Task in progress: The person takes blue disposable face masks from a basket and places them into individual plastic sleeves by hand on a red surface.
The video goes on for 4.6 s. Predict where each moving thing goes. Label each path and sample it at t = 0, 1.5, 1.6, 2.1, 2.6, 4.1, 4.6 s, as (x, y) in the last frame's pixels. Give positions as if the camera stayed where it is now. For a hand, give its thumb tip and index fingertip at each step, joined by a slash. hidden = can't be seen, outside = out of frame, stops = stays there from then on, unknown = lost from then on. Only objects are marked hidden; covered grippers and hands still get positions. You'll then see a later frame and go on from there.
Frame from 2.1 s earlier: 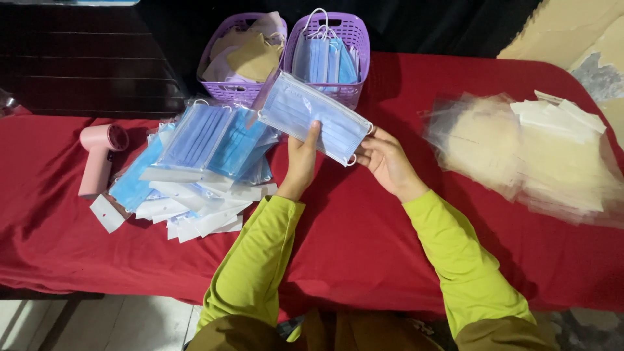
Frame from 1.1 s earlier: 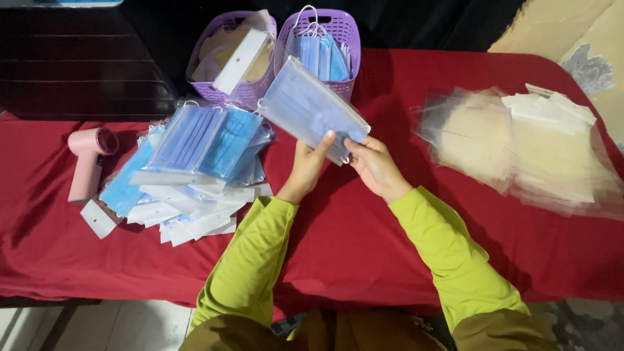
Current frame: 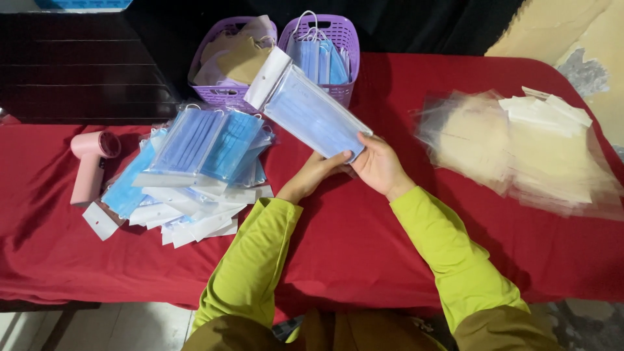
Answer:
blue face mask with clear sleeve: (314, 113) (274, 108) (244, 114) (248, 126) stops
pale blue face mask: (312, 59) (312, 59) (312, 59) (312, 59) (312, 59) (305, 56) (345, 67)
left hand: (358, 151)/(348, 138) (318, 128)/(318, 127) (295, 117)/(300, 116) (323, 132)/(322, 135) (313, 132)/(302, 129) (293, 69)/(294, 70) (347, 64)/(357, 74)
right hand: (356, 126)/(350, 131) (350, 139)/(348, 126) (351, 139)/(348, 128) (338, 149)/(337, 138) (323, 172)/(328, 147) (324, 172)/(334, 147) (401, 120)/(410, 104)

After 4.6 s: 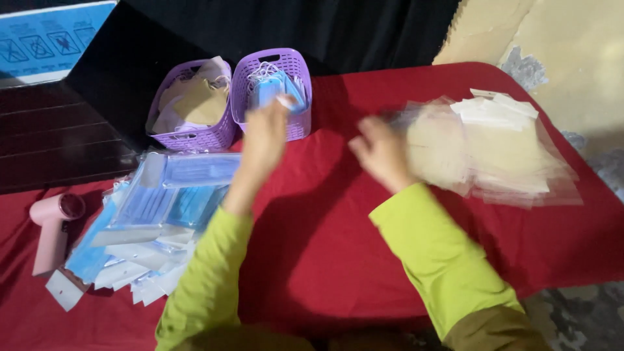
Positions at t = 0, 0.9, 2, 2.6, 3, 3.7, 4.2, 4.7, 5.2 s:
pale blue face mask: (280, 105) (315, 200) (317, 197) (317, 197) (317, 197) (317, 197) (313, 195) (309, 197) (296, 209)
clear plastic sleeve with white header: hidden (487, 141) (291, 157) (302, 153) (296, 146) (264, 157) (284, 155) (282, 150) (266, 145)
left hand: (284, 101)/(299, 106) (336, 186)/(339, 174) (307, 164)/(311, 158) (283, 154)/(283, 147) (302, 165)/(272, 137) (280, 156)/(278, 150) (291, 155)/(291, 149) (281, 156)/(277, 145) (270, 150)/(265, 151)
right hand: (354, 139)/(361, 123) (464, 125)/(482, 107) (304, 196)/(304, 171) (323, 175)/(323, 159) (327, 166)/(331, 165) (326, 174)/(324, 157) (321, 173)/(330, 154) (324, 168)/(333, 161) (304, 181)/(303, 177)

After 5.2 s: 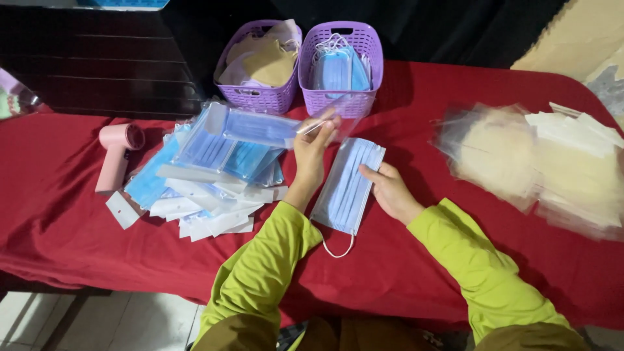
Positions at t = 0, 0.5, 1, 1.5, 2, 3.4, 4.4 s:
pale blue face mask: (348, 185) (375, 167) (376, 176) (372, 192) (370, 176) (322, 121) (336, 124)
clear plastic sleeve with white header: (330, 117) (330, 118) (347, 125) (350, 132) (347, 134) (308, 116) (327, 120)
left hand: (333, 122)/(327, 123) (332, 122)/(327, 124) (352, 129)/(345, 127) (356, 145)/(365, 118) (358, 142)/(358, 117) (322, 126)/(311, 117) (337, 137)/(322, 120)
right hand: (357, 161)/(356, 157) (396, 141)/(389, 139) (387, 145)/(381, 148) (370, 155)/(366, 166) (374, 153)/(369, 162) (387, 148)/(385, 152) (373, 160)/(372, 156)

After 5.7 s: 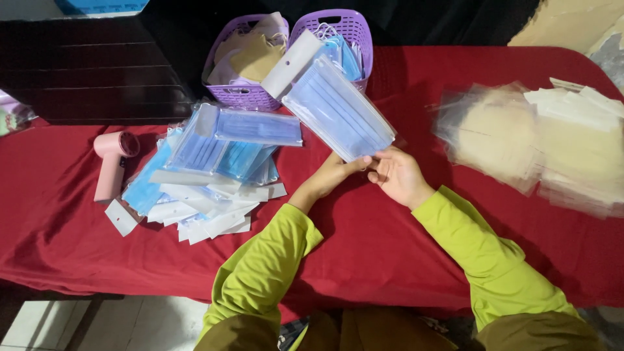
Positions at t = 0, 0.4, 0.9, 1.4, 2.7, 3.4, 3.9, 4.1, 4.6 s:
pale blue face mask: (338, 110) (336, 117) (346, 104) (267, 99) (267, 134) stops
clear plastic sleeve with white header: (330, 101) (327, 111) (341, 97) (257, 96) (259, 135) stops
pale blue face mask: (333, 51) (333, 51) (333, 51) (333, 51) (333, 51) (326, 53) (313, 27) outside (345, 142)
left hand: (374, 161)/(373, 149) (378, 166)/(377, 150) (368, 154)/(371, 155) (308, 120)/(311, 115) (363, 105)/(361, 86) (367, 78)/(337, 75) (344, 56)/(320, 26) (320, 36)/outside (384, 165)/(383, 135)
right hand: (373, 148)/(375, 150) (367, 142)/(372, 149) (380, 138)/(385, 144) (376, 151)/(373, 139) (344, 183)/(343, 159) (344, 184)/(343, 160) (345, 178)/(346, 157) (346, 180)/(345, 154) (477, 115)/(467, 108)

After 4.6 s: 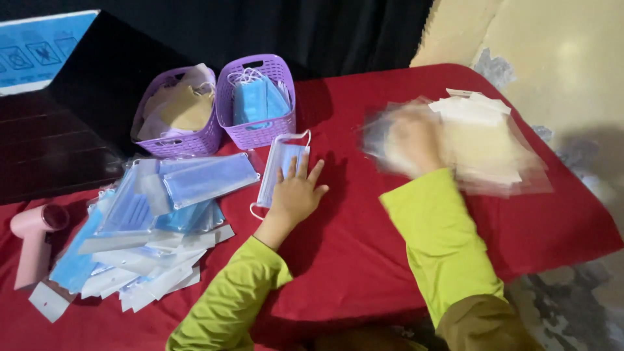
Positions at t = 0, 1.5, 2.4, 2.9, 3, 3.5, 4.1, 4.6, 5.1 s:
pale blue face mask: (210, 179) (210, 179) (210, 179) (225, 191) (213, 194) stops
clear plastic sleeve with white header: (202, 181) (202, 181) (202, 181) (203, 198) (171, 209) stops
pale blue face mask: (284, 174) (283, 182) (283, 182) (296, 185) (295, 183) (304, 192) (318, 181) (327, 180) (329, 186)
clear plastic sleeve with white header: hidden (282, 163) (252, 159) (277, 151) (277, 149) (283, 147) (258, 145) (273, 145) (274, 152)
left hand: (327, 188)/(321, 160) (274, 163)/(258, 135) (274, 157)/(271, 156) (303, 171)/(302, 161) (297, 169)/(298, 160) (304, 172)/(302, 163) (271, 154)/(259, 143) (274, 155)/(270, 145) (271, 154)/(273, 143)
right hand: (395, 129)/(387, 123) (310, 174)/(302, 160) (304, 185)/(310, 171) (319, 174)/(315, 155) (324, 171)/(326, 143) (319, 161)/(318, 153) (331, 150)/(328, 146) (332, 146)/(330, 139) (326, 155)/(323, 151)

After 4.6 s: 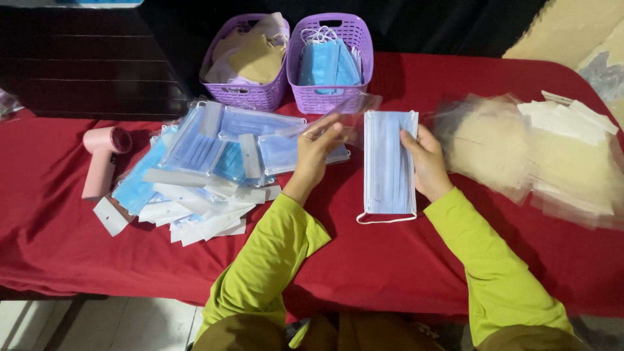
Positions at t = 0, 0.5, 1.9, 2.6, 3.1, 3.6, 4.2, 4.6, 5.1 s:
pale blue face mask: (390, 163) (391, 170) (379, 183) (351, 137) (358, 137) (360, 136) (359, 135) (333, 118) (339, 124)
clear plastic sleeve with white header: (338, 115) (340, 122) (340, 133) (313, 112) (319, 113) (336, 125) (342, 124) (324, 113) (327, 118)
left hand: (339, 125)/(335, 115) (337, 124)/(340, 113) (361, 145)/(361, 123) (316, 116)/(267, 88) (324, 119)/(274, 87) (357, 132)/(327, 101) (365, 142)/(345, 119) (347, 129)/(325, 112) (351, 134)/(330, 115)
right hand: (402, 129)/(400, 121) (392, 136)/(389, 132) (372, 149)/(369, 158) (379, 145)/(379, 147) (369, 158)/(371, 148) (368, 152)/(374, 143) (365, 154)/(370, 144) (391, 137)/(386, 140) (383, 147)/(382, 142)

